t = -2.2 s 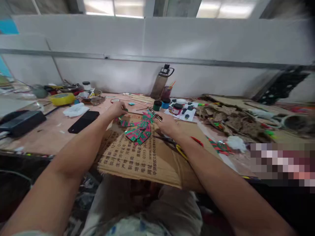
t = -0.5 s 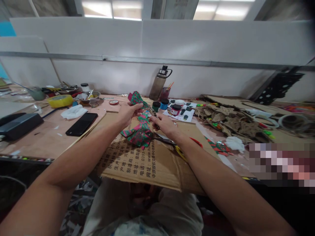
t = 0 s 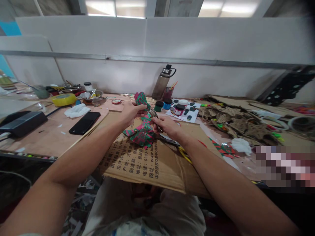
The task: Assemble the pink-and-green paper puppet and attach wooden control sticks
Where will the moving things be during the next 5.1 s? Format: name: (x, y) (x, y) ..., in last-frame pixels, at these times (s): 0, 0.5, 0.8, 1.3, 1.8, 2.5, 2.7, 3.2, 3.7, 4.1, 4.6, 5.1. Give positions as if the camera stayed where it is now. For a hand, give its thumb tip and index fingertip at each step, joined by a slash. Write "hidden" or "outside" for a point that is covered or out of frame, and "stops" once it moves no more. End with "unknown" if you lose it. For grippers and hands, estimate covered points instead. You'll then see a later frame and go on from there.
metal hole punch pliers: (156, 119) (156, 118) (154, 117) (153, 115) (154, 115) (154, 117) (155, 118) (163, 108) (167, 107) (162, 109) (154, 116) (155, 119)
left hand: (147, 107)/(144, 107) (148, 107)/(144, 107) (148, 107)/(145, 107) (148, 107)/(145, 108) (149, 105)/(146, 106) (149, 108)/(145, 109) (149, 109)/(144, 110) (147, 111)/(144, 111) (146, 121)/(145, 121) (152, 108)/(148, 107) (142, 101)/(138, 103) (143, 102)/(141, 104)
right hand: (151, 118)/(153, 125) (151, 116)/(153, 125) (153, 113)/(154, 124) (148, 118)/(155, 125) (149, 116)/(149, 119) (150, 118)/(148, 116) (149, 118)/(148, 116) (157, 114)/(158, 113) (161, 112)/(161, 113) (156, 113)/(158, 116) (149, 117)/(151, 125) (150, 118)/(153, 127)

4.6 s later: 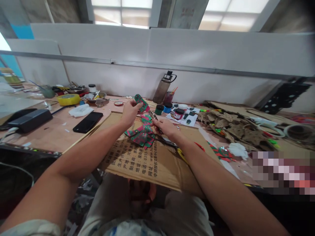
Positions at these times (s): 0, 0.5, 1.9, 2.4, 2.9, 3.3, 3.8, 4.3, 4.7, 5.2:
metal hole punch pliers: (155, 118) (156, 121) (153, 122) (153, 122) (155, 119) (157, 117) (158, 118) (155, 119) (158, 117) (177, 112)
right hand: (150, 119)/(152, 126) (151, 119)/(153, 128) (151, 120)/(153, 129) (150, 121)/(154, 129) (149, 121)/(150, 126) (150, 118)/(150, 121) (153, 119)/(151, 121) (149, 121)/(149, 121) (153, 119)/(155, 120) (177, 117)/(176, 118)

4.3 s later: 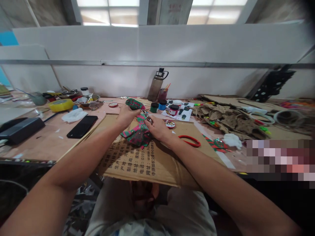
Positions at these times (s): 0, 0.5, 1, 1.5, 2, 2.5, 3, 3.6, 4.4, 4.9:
metal hole punch pliers: (148, 118) (153, 116) (169, 107) (189, 123) (195, 130) stops
left hand: (142, 111)/(143, 110) (139, 108)/(135, 107) (136, 111)/(132, 111) (135, 108)/(132, 110) (139, 111)/(135, 111) (141, 114)/(138, 114) (142, 114)/(140, 115) (142, 115)/(140, 115) (149, 114)/(146, 117) (151, 115)/(148, 119)
right hand: (144, 120)/(144, 121) (148, 118)/(150, 119) (171, 114)/(170, 115) (188, 130)/(193, 128) (169, 121)/(166, 121) (167, 122)/(165, 122) (166, 123)/(164, 124) (168, 121)/(163, 121) (163, 114)/(166, 113) (150, 108)/(153, 110)

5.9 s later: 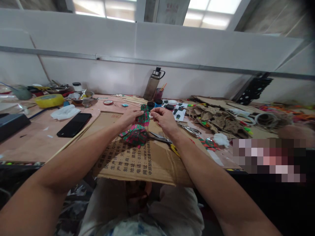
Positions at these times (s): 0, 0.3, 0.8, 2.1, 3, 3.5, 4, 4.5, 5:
left hand: (147, 112)/(144, 114) (147, 111)/(144, 115) (145, 110)/(143, 114) (146, 112)/(144, 112) (150, 118)/(150, 118) stops

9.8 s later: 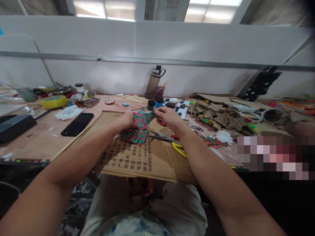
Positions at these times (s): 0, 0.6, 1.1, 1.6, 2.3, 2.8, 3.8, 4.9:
left hand: (137, 127)/(134, 127) (140, 123)/(136, 123) (135, 116)/(131, 115) (133, 117)/(128, 116) (127, 118)/(122, 118) (124, 134)/(125, 128) (133, 130)/(131, 127) (137, 126)/(135, 127)

